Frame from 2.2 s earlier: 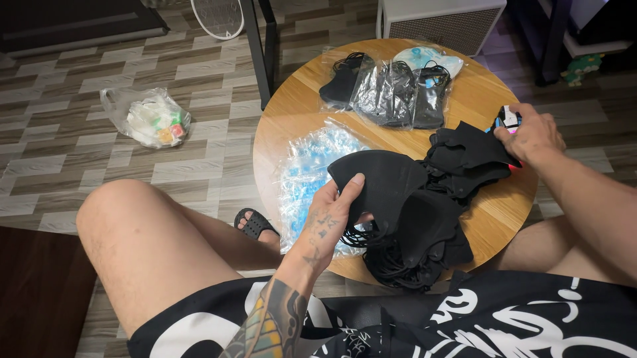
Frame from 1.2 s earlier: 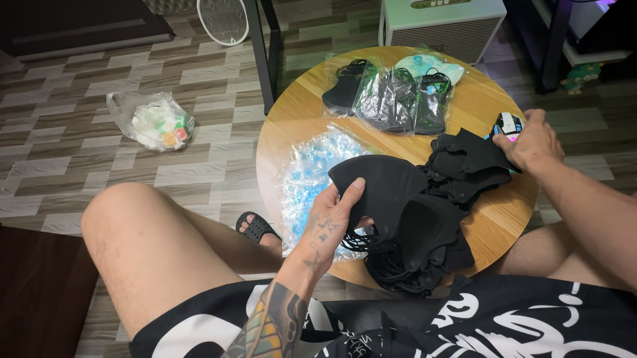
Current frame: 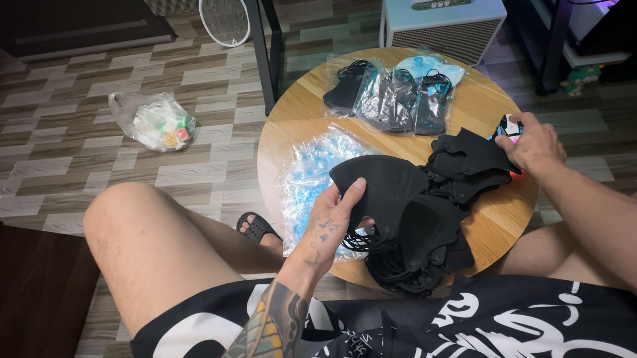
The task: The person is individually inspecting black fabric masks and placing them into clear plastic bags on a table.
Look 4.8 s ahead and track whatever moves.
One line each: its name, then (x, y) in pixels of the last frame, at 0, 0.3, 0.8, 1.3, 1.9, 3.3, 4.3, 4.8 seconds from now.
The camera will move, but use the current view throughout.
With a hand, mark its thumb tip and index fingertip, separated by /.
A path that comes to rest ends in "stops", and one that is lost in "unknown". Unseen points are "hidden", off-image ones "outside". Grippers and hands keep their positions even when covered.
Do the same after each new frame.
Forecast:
stack of black fabric masks: (379, 191) (372, 187) (337, 196) (332, 202) (319, 220) (345, 239) (325, 214) (324, 214)
black fabric mask: (430, 225) (430, 225) (430, 225) (384, 236) (295, 356) hidden hidden hidden
white and black computer mouse: (512, 133) (499, 152) stops
left hand: (361, 181)/(372, 175) (353, 180)/(361, 177) (322, 182)/(329, 183) (316, 192)/(321, 186) (326, 205)/(332, 208) (292, 194)/(324, 183) (318, 206)/(324, 205) (317, 206)/(324, 204)
right hand: (499, 136)/(513, 118) (509, 111)/(533, 94) (416, 202)/(426, 183) (412, 218)/(421, 208) (378, 217)/(379, 206) (361, 215)/(357, 197) (417, 220)/(431, 196) (435, 202)/(442, 186)

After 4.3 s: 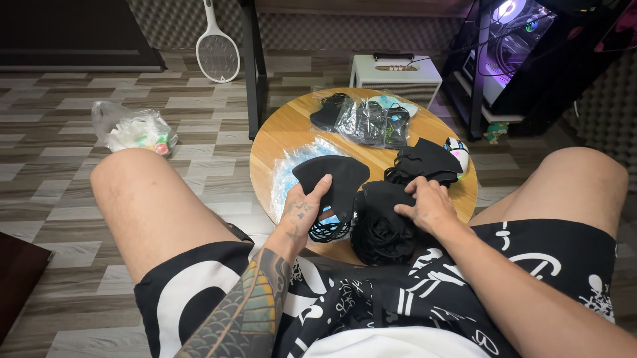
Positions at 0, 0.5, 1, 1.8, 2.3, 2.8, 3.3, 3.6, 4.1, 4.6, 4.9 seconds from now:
stack of black fabric masks: (334, 186) (333, 187) (334, 193) (354, 194) (359, 197) (342, 186) (333, 183) (337, 185) (333, 182) (336, 192) (351, 195)
black fabric mask: (386, 203) (392, 204) (361, 192) (358, 189) hidden hidden hidden hidden hidden hidden hidden
black fabric mask: hidden hidden hidden hidden hidden (388, 204) (388, 204) (387, 203) (408, 179) (362, 192) (357, 191)
left hand: (332, 174)/(331, 183) (331, 176)/(330, 183) (357, 184)/(355, 190) (354, 169)/(362, 194) (329, 158)/(353, 157) (345, 175)/(340, 190) (328, 177)/(324, 183) (334, 178)/(328, 184) (328, 177)/(323, 184) (354, 184)/(350, 186) (347, 173)/(355, 185)
right hand: (399, 211)/(408, 193) (412, 195)/(416, 185) (372, 178)/(373, 175) (372, 163)/(372, 159) (379, 170)/(370, 169) (402, 157)/(395, 164) (400, 211)/(410, 194) (403, 202)/(413, 196) (430, 168)/(424, 166) (370, 171)/(373, 167) (371, 171)/(372, 161)

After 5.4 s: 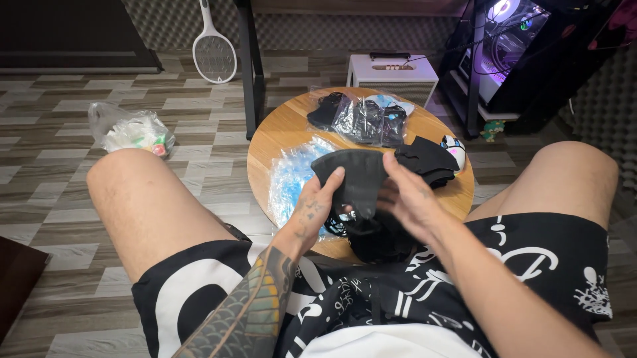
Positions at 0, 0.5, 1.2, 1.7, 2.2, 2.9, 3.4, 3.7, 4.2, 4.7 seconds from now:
stack of black fabric masks: (352, 184) (414, 177) (402, 179) (401, 170) (406, 179) (437, 111) (407, 147) (399, 167) (409, 147) (390, 136)
clear plastic bag: hidden (314, 189) (318, 175) (339, 116) (355, 125) (388, 154) (387, 160) (390, 152) (408, 141) (399, 129)
left hand: (349, 166)/(352, 176) (300, 194)/(284, 193) (308, 166)/(302, 163) (333, 139)/(317, 122) (333, 129)/(332, 99) (372, 136)/(395, 106) (388, 138)/(407, 112) (424, 122)/(444, 76) (402, 142)/(400, 121) (381, 119)/(371, 113)
right hand: (379, 155)/(371, 164) (415, 160)/(434, 170) (406, 166)/(400, 175) (410, 155)/(396, 162) (424, 168)/(420, 163) (435, 110)/(420, 105) (410, 145)/(398, 151) (409, 150)/(428, 159) (415, 140)/(391, 142) (434, 132)/(411, 137)

